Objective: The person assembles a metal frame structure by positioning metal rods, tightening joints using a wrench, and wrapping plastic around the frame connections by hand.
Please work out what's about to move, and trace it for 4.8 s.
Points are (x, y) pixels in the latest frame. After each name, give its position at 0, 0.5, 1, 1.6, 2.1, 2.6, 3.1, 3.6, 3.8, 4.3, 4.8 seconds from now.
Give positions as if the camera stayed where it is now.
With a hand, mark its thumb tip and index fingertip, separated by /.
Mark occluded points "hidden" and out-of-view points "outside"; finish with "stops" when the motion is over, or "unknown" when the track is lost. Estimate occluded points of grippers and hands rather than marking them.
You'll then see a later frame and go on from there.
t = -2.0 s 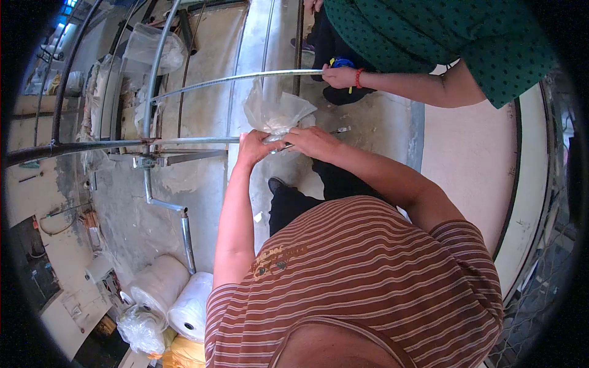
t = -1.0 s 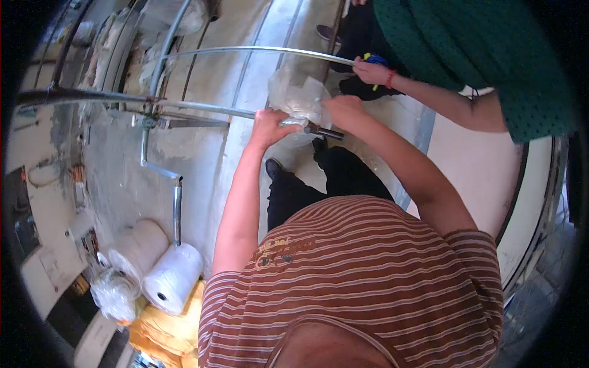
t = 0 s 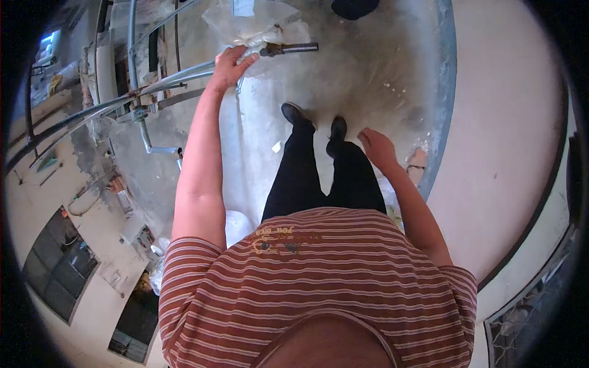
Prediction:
silver combination wrench: (239, 86) (239, 86) (239, 86) (239, 86) (239, 86) (244, 79) (280, 119) (316, 170) (327, 193) (330, 132) (292, 32)
clear plastic wrap: (250, 26) (225, 26) (229, 33) (229, 33) (229, 33) (229, 33) (229, 33) (229, 33) (229, 33) (229, 33) (272, 45)
left hand: (256, 57)/(247, 50) (254, 55)/(245, 45) (231, 132)/(221, 120) (232, 116)/(228, 113) (236, 91)/(230, 91) (238, 87)/(235, 89) (271, 122)/(270, 126) (293, 173)/(288, 173) (309, 186)/(305, 183) (269, 90)/(268, 68) (265, 65)/(251, 40)
right hand: (362, 136)/(364, 135) (364, 166)/(365, 164) (349, 155)/(350, 148) (334, 160)/(332, 158) (323, 162)/(321, 164) (325, 162)/(324, 162) (329, 179)/(329, 175) (329, 195)/(340, 185) (328, 198)/(339, 181) (342, 155)/(342, 144) (321, 61)/(313, 47)

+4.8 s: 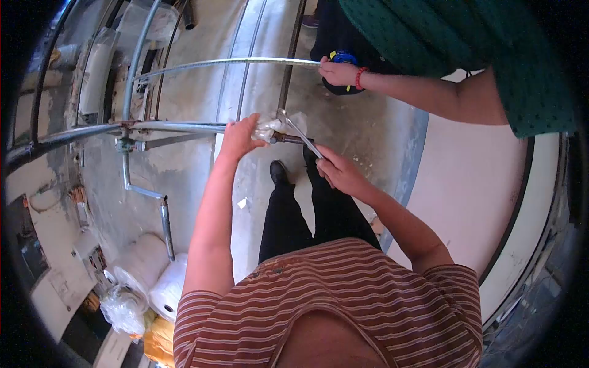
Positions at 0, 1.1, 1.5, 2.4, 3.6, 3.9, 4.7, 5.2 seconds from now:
silver combination wrench: (306, 139) (271, 110) (288, 117) (318, 160) (316, 168) (314, 169) (277, 135) (254, 114)
clear plastic wrap: (274, 127) (269, 129) (275, 127) (261, 121) (273, 124) (274, 125) (257, 128) (257, 127)
left hand: (264, 146)/(257, 118) (270, 143)/(255, 125) (270, 142)/(254, 125) (267, 146)/(247, 128) stops
right hand: (319, 164)/(314, 148) (292, 130)/(280, 112) (310, 138)/(302, 119) (325, 186)/(319, 180) (321, 189)/(317, 183) (317, 191)/(316, 183) (277, 142)/(274, 128) (274, 138)/(272, 125)

